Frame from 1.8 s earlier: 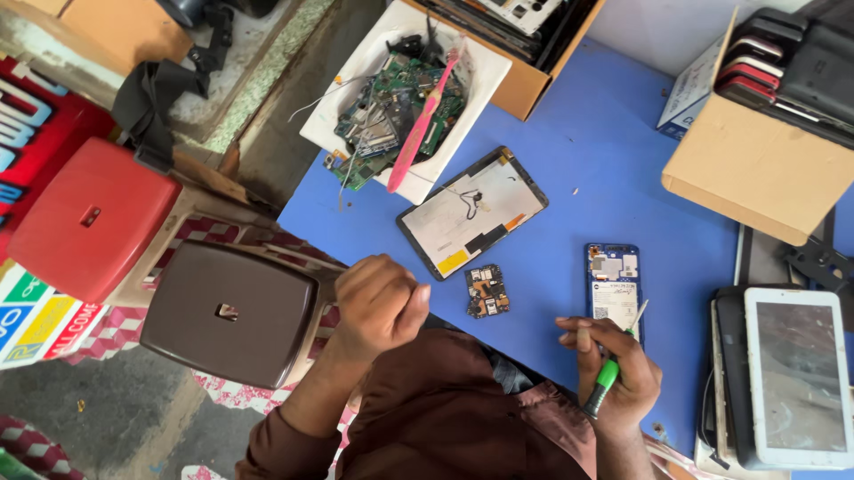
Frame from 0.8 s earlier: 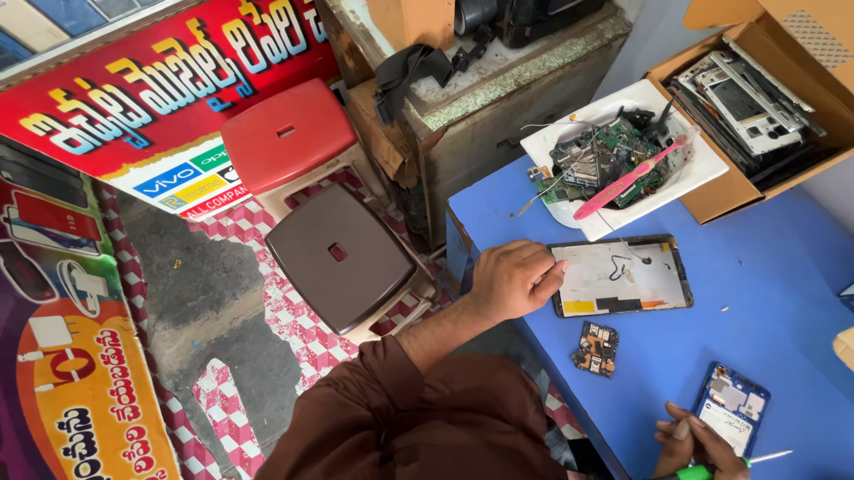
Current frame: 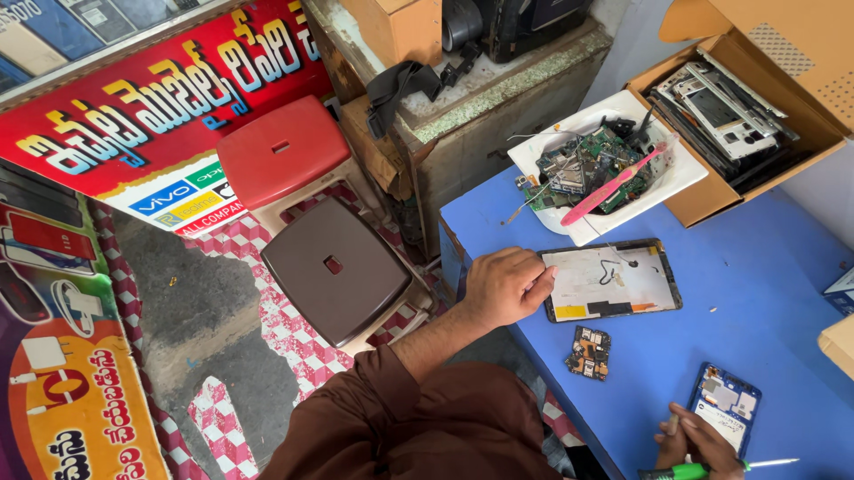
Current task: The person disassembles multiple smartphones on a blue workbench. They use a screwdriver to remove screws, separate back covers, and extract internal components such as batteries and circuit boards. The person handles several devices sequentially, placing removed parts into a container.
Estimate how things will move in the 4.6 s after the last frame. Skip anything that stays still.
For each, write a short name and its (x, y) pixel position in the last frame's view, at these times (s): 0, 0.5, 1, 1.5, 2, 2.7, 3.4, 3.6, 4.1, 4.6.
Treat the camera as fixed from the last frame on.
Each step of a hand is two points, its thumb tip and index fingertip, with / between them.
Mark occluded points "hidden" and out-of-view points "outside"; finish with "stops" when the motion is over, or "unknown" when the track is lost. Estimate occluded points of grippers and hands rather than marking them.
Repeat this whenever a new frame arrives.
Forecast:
green-handled screwdriver: (690, 471) (688, 470) (689, 468) (689, 467) (692, 465) (684, 479) (691, 476) (690, 470) (747, 438) (730, 440)
left hand: (557, 270)/(531, 283) (556, 269)/(530, 283) (557, 270)/(531, 283) (559, 271)/(533, 283) (558, 269)/(532, 282) (549, 269)/(525, 281) (557, 268)/(530, 282) (556, 267)/(530, 280) (553, 273)/(531, 282) (543, 262)/(537, 254)
right hand: (667, 392)/(646, 378) (672, 398)/(647, 387) (680, 424)/(677, 409) (688, 415)/(675, 403) (692, 414)/(675, 401) (678, 435)/(686, 431) (687, 429)/(686, 416) (685, 422)/(680, 416) (666, 410)/(667, 394) (669, 415)/(668, 403)

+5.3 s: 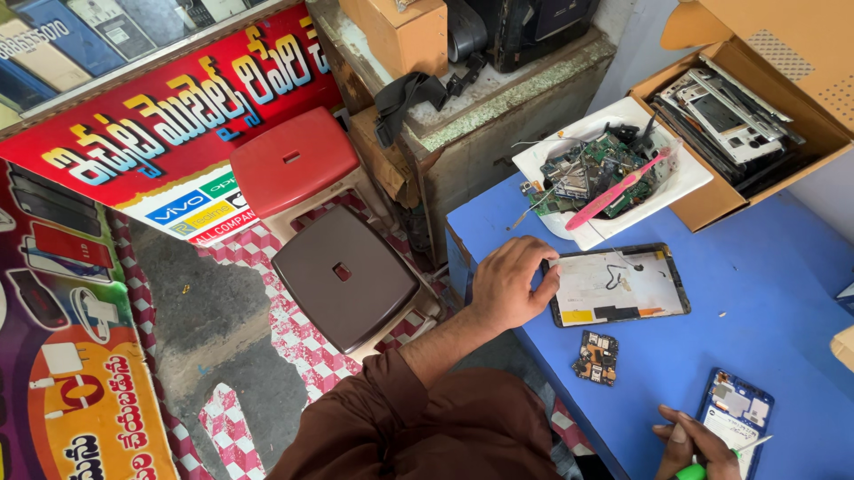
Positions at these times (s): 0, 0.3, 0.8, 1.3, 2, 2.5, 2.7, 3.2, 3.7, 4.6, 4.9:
green-handled screwdriver: (693, 472) (690, 478) (687, 476) (689, 474) (690, 473) (690, 475) (689, 475) (690, 476) (688, 475) outside outside
left hand: (557, 268)/(549, 258) (557, 270)/(549, 257) (557, 272)/(550, 256) (558, 273)/(551, 256) (559, 274)/(551, 259) (558, 275)/(552, 258) (559, 275)/(553, 255) (560, 277)/(554, 259) (558, 278)/(553, 259) (557, 279)/(552, 262) (564, 294)/(556, 256)
right hand: (678, 421)/(677, 406) (680, 432)/(678, 422) (680, 426)/(677, 419) (679, 427)/(675, 419) (680, 426)/(677, 420) (678, 429)/(675, 419) (679, 430)/(675, 419) (678, 431)/(676, 420) (676, 429)/(673, 422) (673, 432)/(679, 420) (660, 438)/(667, 426)

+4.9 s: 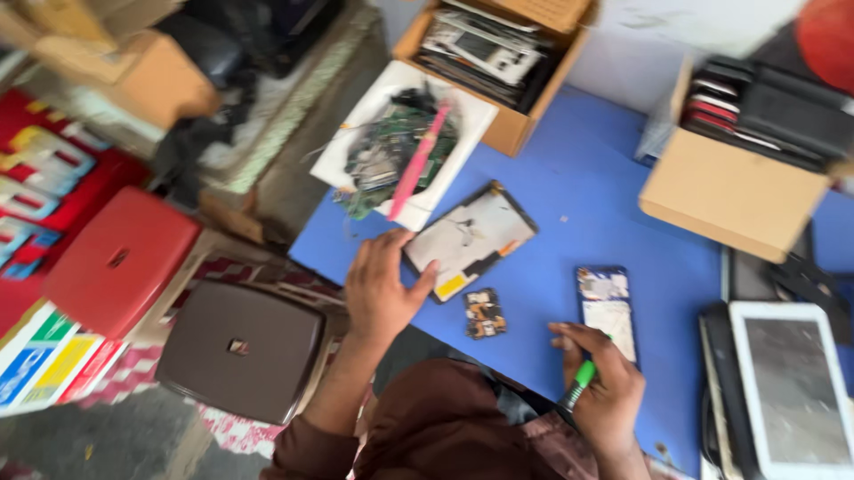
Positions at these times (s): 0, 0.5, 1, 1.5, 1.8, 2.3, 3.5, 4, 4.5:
green-handled screwdriver: (586, 373) (600, 388) (661, 458) (614, 388) (601, 384) (623, 388) (628, 386) stops
small black and copper circuit board: (484, 313) (484, 313) (484, 313) (484, 313) (484, 313) (484, 313) (376, 146) (399, 117) (405, 114)
left hand: (435, 264)/(409, 234) (445, 299)/(418, 222) (439, 299)/(417, 220) (442, 299)/(412, 225) (440, 302)/(401, 235) (488, 338)/(472, 286) (383, 169)/(367, 112) (402, 139)/(391, 79) (406, 138)/(392, 84)
right hand: (566, 340)/(566, 327) (588, 341)/(592, 337) (650, 409)/(663, 410) (584, 359)/(615, 339) (574, 360)/(605, 337) (592, 365)/(623, 342) (600, 356)/(623, 338) stops

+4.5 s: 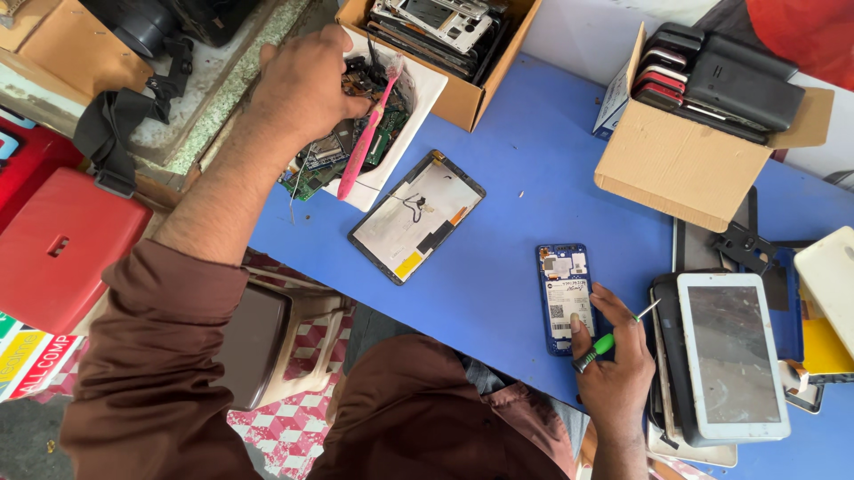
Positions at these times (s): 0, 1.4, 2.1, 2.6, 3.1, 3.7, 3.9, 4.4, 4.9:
green-handled screwdriver: (604, 344) (597, 346) (625, 341) (634, 348) (642, 351) (637, 348) (631, 346) (627, 346) (618, 342)
opened blue smartphone: (566, 299) (590, 279) (603, 283) (596, 282) (580, 283) (516, 145) (509, 105) (444, 25) (451, 15)
left hand: (364, 111)/(343, 52) (441, 253)/(420, 219) (485, 279)/(475, 252) (585, 347)/(590, 282) (574, 314)/(572, 271) (503, 198)/(496, 157) (511, 155)/(507, 111) (513, 67)/(474, 19) (508, 33)/(470, 7)
right hand: (572, 319)/(595, 299) (574, 320)/(602, 308) (598, 309)/(634, 300) (619, 319)/(642, 305) (625, 319)/(638, 309) (613, 316)/(627, 306) (605, 316)/(622, 304) (600, 315)/(616, 303) (593, 312)/(610, 300)

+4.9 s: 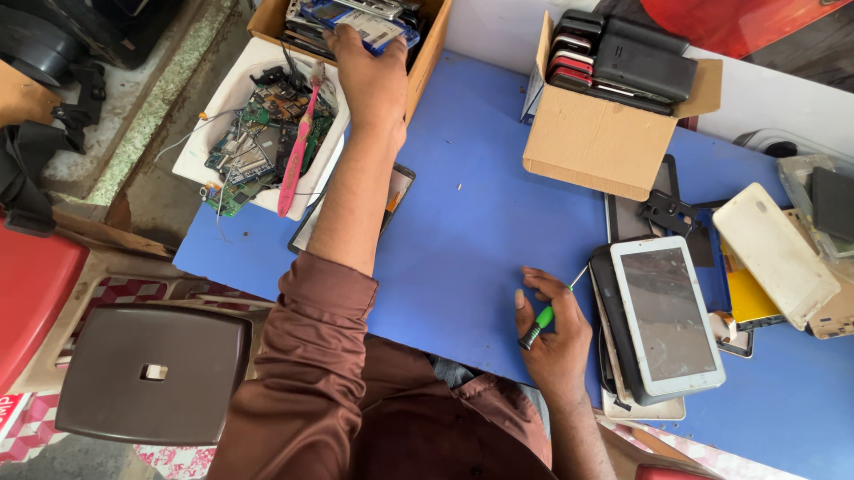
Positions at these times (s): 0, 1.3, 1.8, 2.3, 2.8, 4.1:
green-handled screwdriver: (544, 317) (538, 320) (611, 382) (725, 404) (809, 429) (561, 326)
white-framed tablet screen: (666, 315) (666, 315) (666, 315) (688, 320) (748, 316) (482, 288)
left hand: (400, 38)/(361, 17) (386, 53)/(383, 36) (499, 334)/(486, 332) (512, 346)/(505, 340) (508, 342)/(500, 339) (445, 305)/(433, 272)
right hand: (518, 292)/(532, 279) (512, 295)/(528, 281) (589, 342)/(590, 333) (664, 374)/(762, 349) (771, 385)/(790, 375) (548, 298)/(548, 285)

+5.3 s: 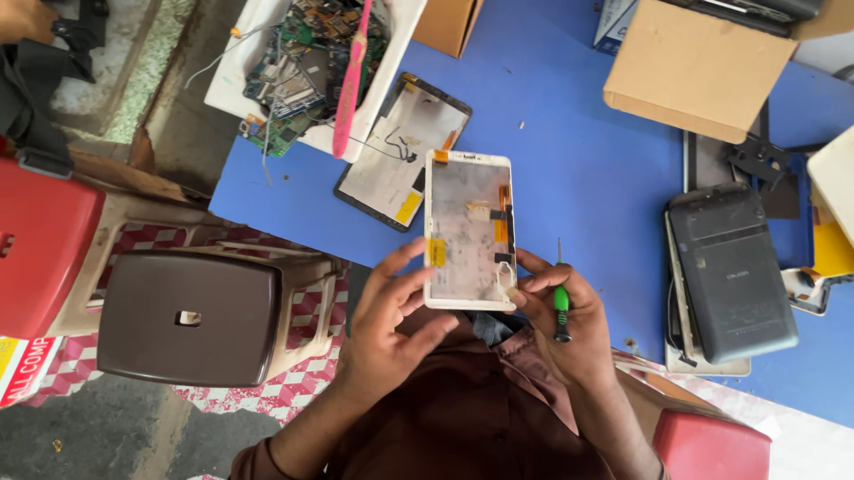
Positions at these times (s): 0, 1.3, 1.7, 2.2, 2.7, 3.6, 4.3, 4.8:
green-handled screwdriver: (560, 299) (573, 316) (802, 355) outside (823, 385) (715, 368) (765, 351) outside
white-framed tablet screen: (470, 231) (426, 163) (421, 165) (419, 165) (461, 164) stops
dark grey tablet back cover: (731, 273) (731, 273) (755, 273) (839, 274) (802, 276) (509, 321) (432, 254) (638, 216)
black tablet with exposed white display backing: hidden hidden hidden (772, 275) (772, 275) (772, 275) (726, 275) outside
left hand: (452, 321)/(434, 269) (418, 230)/(384, 189) (405, 234)/(374, 196) (404, 233)/(369, 200) (499, 302)/(491, 265) (438, 276)/(439, 268) (391, 273)/(391, 264) (591, 252)/(583, 239)
right hand: (515, 296)/(527, 288) (529, 291)/(541, 272) (727, 329)/(825, 294) (826, 358)/outside outside/(780, 280) (680, 364)/(662, 312) (691, 330)/(781, 302) outside

